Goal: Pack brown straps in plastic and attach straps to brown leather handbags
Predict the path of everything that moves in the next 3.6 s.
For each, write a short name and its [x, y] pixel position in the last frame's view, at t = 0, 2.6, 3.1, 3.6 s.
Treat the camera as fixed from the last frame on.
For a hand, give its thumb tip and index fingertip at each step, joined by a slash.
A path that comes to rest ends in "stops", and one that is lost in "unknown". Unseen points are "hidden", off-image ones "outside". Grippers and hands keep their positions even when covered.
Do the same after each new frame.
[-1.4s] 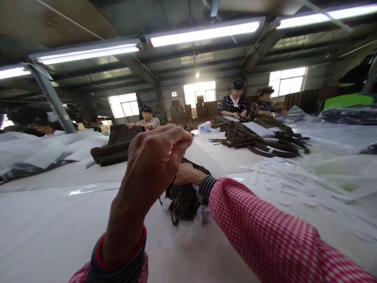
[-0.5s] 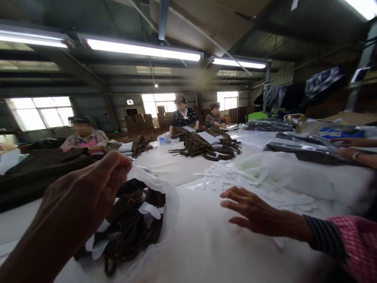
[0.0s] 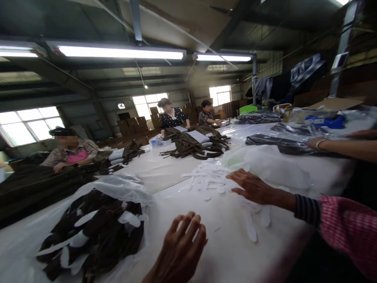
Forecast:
clear plastic bag of brown straps: [94, 228] [103, 233] [91, 236] [105, 242]
left hand: [198, 232]/[204, 229] [52, 202]/[60, 205] [13, 197]/[14, 201] [37, 195]/[34, 200]
right hand: [234, 189]/[227, 181] [132, 170]/[130, 175] [131, 157]/[137, 156] [134, 160]/[139, 160]

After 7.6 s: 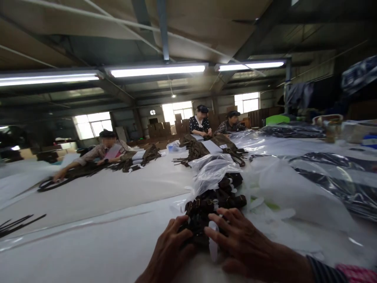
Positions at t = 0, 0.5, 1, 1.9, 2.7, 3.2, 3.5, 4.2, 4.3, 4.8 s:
clear plastic bag of brown straps: [215, 193] [218, 181] [221, 181] [216, 179] [216, 179] [214, 180] stops
left hand: [191, 245]/[195, 240] [221, 216]/[227, 218] [203, 197]/[209, 194] [191, 199]/[200, 191] [196, 200]/[203, 198] [218, 215]/[219, 202] [217, 212]/[218, 203] [240, 243]/[244, 244] [241, 244]/[248, 237] [225, 221]/[234, 219]
right hand: [223, 258]/[208, 231] [235, 198]/[224, 193] [227, 196]/[217, 180] [222, 198]/[213, 187] [288, 259]/[278, 218] [245, 238]/[243, 218] [244, 247]/[245, 216] [277, 226]/[268, 214] [275, 218]/[265, 206] [250, 219]/[247, 215]

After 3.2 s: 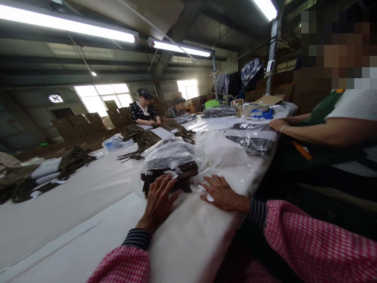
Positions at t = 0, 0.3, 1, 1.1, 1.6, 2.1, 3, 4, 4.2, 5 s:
left hand: [178, 191]/[177, 180] [177, 189]/[176, 181] [198, 201]/[200, 200] [198, 202]/[202, 194] [185, 193]/[191, 189] [185, 193]/[189, 189] [184, 189]/[189, 185] [206, 182]/[203, 184] stops
right hand: [201, 197]/[198, 184] [201, 203]/[199, 182] [218, 177]/[212, 173] [216, 173]/[210, 168] [202, 182]/[200, 182] [212, 160]/[208, 163] [212, 161]/[208, 161] [201, 172]/[202, 167] [202, 172]/[199, 169] [200, 172]/[197, 171]

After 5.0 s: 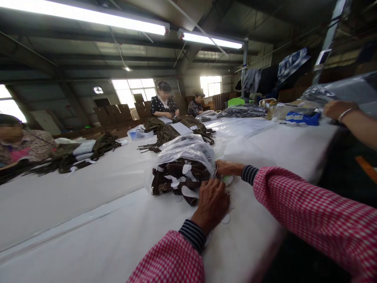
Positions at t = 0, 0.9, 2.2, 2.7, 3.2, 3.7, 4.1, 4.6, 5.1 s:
light green paper slips: hidden [226, 174] [235, 172] [232, 177] [235, 184] [235, 187] [213, 205] stops
left hand: [225, 194]/[224, 194] [225, 193]/[224, 193] [212, 165]/[217, 173] [234, 201]/[240, 195] [215, 206]/[217, 203] [180, 222]/[182, 225] stops
right hand: [220, 177]/[216, 175] [220, 175]/[224, 169] [229, 170]/[226, 167] [227, 183]/[222, 177] [226, 180]/[225, 177] [235, 181]/[232, 175] [236, 200]/[218, 196] [220, 209]/[205, 201] [218, 211]/[207, 207]

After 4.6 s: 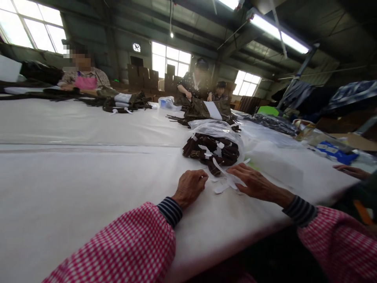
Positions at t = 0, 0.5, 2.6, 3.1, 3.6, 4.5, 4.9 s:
bunch of white foam strips: [227, 180] [225, 179] [217, 165] [157, 173] [77, 185] stops
left hand: [206, 178]/[209, 181] [206, 178]/[209, 181] [197, 168]/[202, 170] unknown
right hand: [238, 183]/[227, 173] [234, 184]/[225, 179] [214, 170]/[225, 171] unknown

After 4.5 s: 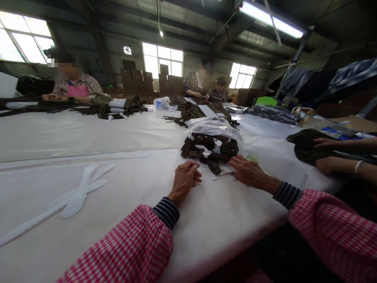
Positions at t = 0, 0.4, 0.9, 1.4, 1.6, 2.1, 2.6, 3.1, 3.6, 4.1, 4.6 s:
bunch of white foam strips: [230, 170] [225, 172] [227, 167] [236, 155] [237, 156] [224, 139] [120, 170] stops
small bunch of white foam strips: hidden hidden hidden [230, 174] [230, 174] [230, 174] [230, 174] [230, 174] [226, 171] [233, 169] [222, 167]
left hand: [198, 166]/[201, 168] [207, 171]/[209, 174] [208, 176]/[212, 176] [206, 171]/[208, 175] [207, 170]/[209, 174] [207, 174]/[209, 178] [207, 180]/[212, 181] [207, 170]/[209, 176] [207, 170]/[210, 173] stops
right hand: [236, 170]/[230, 168] [230, 164]/[228, 168] [231, 160]/[228, 163] [233, 153]/[237, 158] [235, 150]/[238, 155] [221, 134]/[226, 139] [148, 145]/[156, 150] [240, 166]/[238, 166] [231, 171]/[229, 173] [236, 170]/[232, 172] [224, 171]/[216, 161]

